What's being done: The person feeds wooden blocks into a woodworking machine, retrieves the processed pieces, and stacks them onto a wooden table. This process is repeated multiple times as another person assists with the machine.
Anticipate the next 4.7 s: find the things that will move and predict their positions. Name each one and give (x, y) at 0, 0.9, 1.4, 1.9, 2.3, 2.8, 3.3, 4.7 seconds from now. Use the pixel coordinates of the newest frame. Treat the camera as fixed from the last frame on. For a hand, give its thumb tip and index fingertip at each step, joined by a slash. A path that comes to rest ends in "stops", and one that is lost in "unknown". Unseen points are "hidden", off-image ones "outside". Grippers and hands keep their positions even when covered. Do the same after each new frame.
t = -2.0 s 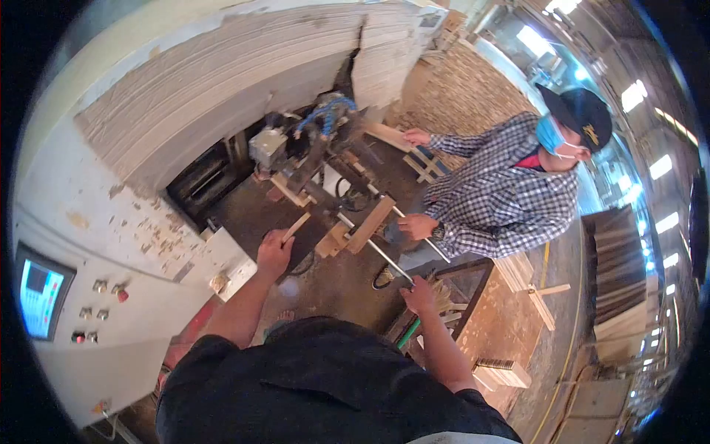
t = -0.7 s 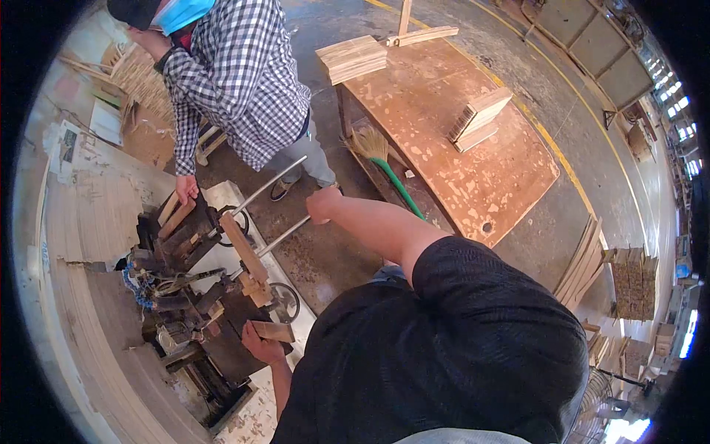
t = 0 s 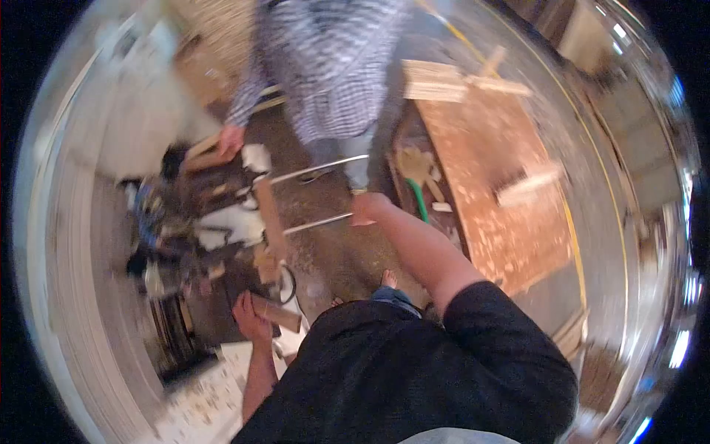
wooden block: (275, 313) (276, 309) (270, 315) (275, 314) (277, 314) (240, 307) (224, 337) (206, 276)
wooden block: (206, 275) (206, 275) (206, 275) (206, 275) (206, 275) (206, 275) (206, 275) (309, 289)
left hand: (263, 304)/(247, 292) (258, 308)/(243, 299) (256, 306)/(246, 299) (258, 305)/(248, 298) (258, 307)/(248, 300) (257, 315)/(250, 317) (261, 333)/(257, 334) (218, 263)/(208, 273)
right hand: (357, 222)/(363, 215) (350, 223)/(363, 211) (359, 213)/(362, 209) (364, 217)/(364, 214) (367, 223)/(366, 217) (359, 217)/(363, 211) (344, 221)/(340, 204) (344, 303)/(340, 290)

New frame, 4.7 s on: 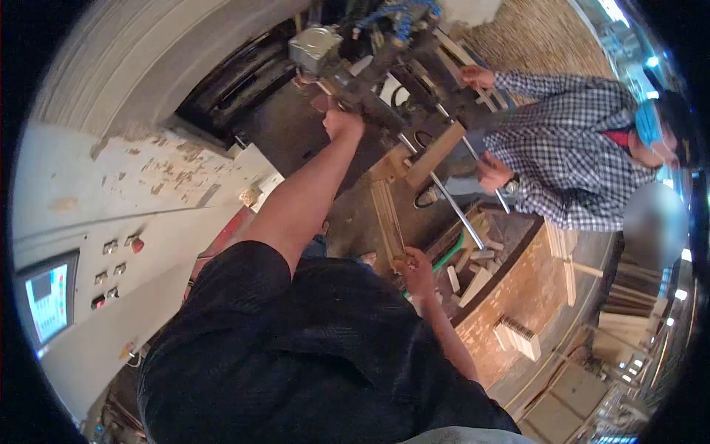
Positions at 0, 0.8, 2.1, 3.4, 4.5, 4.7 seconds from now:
wooden block: (388, 222) (407, 230) (416, 267) (498, 337) (502, 339) hidden
left hand: (356, 108)/(333, 98) (364, 114)/(334, 102) (354, 125)/(354, 118) (380, 226)/(377, 221) (381, 235)/(383, 225) (399, 254)/(397, 241)
right hand: (396, 262)/(403, 251) (411, 263)/(415, 256) (430, 279)/(425, 278) (490, 327)/(488, 335) (498, 331)/(495, 334) (497, 332)/(495, 335)

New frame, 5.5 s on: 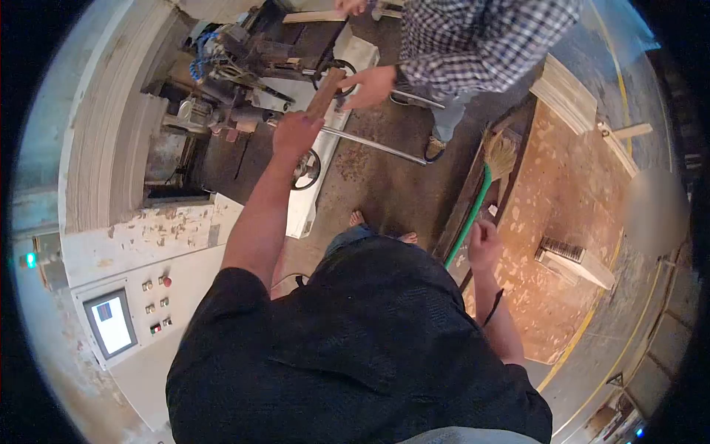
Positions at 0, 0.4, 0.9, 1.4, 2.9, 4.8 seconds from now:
wooden block: hidden (242, 125) (242, 125) (242, 125) (248, 125) (336, 147)
wooden block: (322, 98) (272, 96) (186, 177) (204, 173) (174, 198) hidden
left hand: (321, 122)/(308, 120) (303, 125)/(289, 113) (246, 170)/(239, 167) (254, 173)/(251, 163) (235, 191)/(225, 189) (260, 131)/(258, 135)
right hand: (476, 225)/(478, 224) (425, 175)/(428, 172) (390, 155)/(404, 150) (390, 161)/(404, 159) (253, 143)/(261, 123) (349, 187)/(356, 181)

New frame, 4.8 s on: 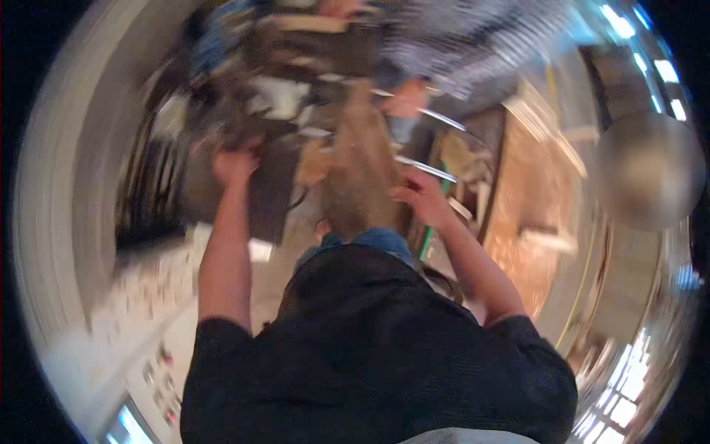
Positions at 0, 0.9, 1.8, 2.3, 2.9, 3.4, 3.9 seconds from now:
wooden block: (372, 150) (545, 242) (549, 234) (547, 230) hidden hidden hidden
wooden block: hidden (215, 149) (211, 140) (237, 142) (231, 149) stops
left hand: (251, 142)/(247, 147) (224, 137)/(229, 135) (229, 144)/(221, 150) (251, 131)/(238, 142) (240, 141)/(229, 144) (248, 141)/(234, 143) (246, 141)/(231, 143)
right hand: (396, 191)/(398, 184) (527, 236)/(530, 245) (529, 228)/(531, 237) (526, 224)/(536, 231) (497, 223)/(509, 219) (488, 195)/(504, 183) (488, 195)/(503, 183)

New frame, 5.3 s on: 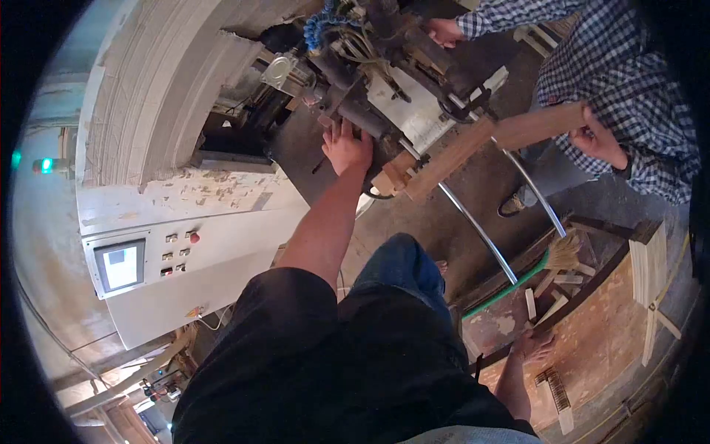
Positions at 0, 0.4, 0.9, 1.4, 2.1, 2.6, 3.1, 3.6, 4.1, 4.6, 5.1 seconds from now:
wooden block: (538, 125) (538, 125) (538, 125) (538, 125) (538, 125) (538, 125) (538, 125) (538, 125) (538, 125) (538, 125) (476, 169)
right hand: (537, 326)/(556, 330) (535, 330)/(557, 330) (536, 331)/(556, 330) (536, 331)/(556, 329) (535, 330)/(555, 330) (535, 330)/(555, 330) (536, 325)/(553, 330) (532, 322)/(551, 326) (535, 326)/(551, 331) (427, 212)/(422, 215) (426, 203)/(422, 207)

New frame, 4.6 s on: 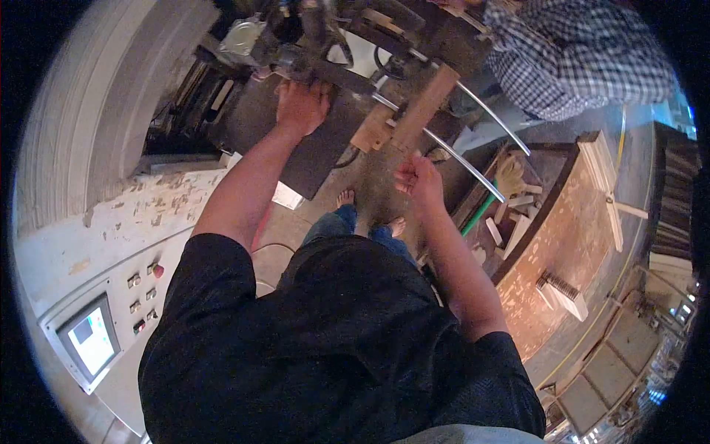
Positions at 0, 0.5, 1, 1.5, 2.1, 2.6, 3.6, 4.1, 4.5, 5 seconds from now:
wooden block: (294, 82) (296, 81) (272, 149) (285, 155) (360, 195) (477, 164) (547, 297) (548, 295) (553, 298) (554, 300)
wooden block: (425, 108) (424, 112) (310, 116) (281, 85) (302, 79) (292, 81) hidden hidden hidden hidden
left hand: (325, 95)/(318, 82) (318, 99)/(317, 80) (304, 155)/(300, 136) (278, 85)/(275, 80) (306, 82)/(305, 81) (311, 83)/(299, 96) (341, 138)/(325, 124) (351, 146)/(326, 123) (355, 149)/(330, 125) (360, 154)/(336, 131)
right hand: (416, 156)/(409, 161) (417, 146)/(412, 151) (342, 166)/(347, 162) (300, 181)/(299, 152) (374, 232)/(387, 204) (455, 219)/(483, 201) (543, 297)/(541, 300) (547, 294)/(543, 299) (542, 286)/(551, 300) (542, 285)/(551, 297)

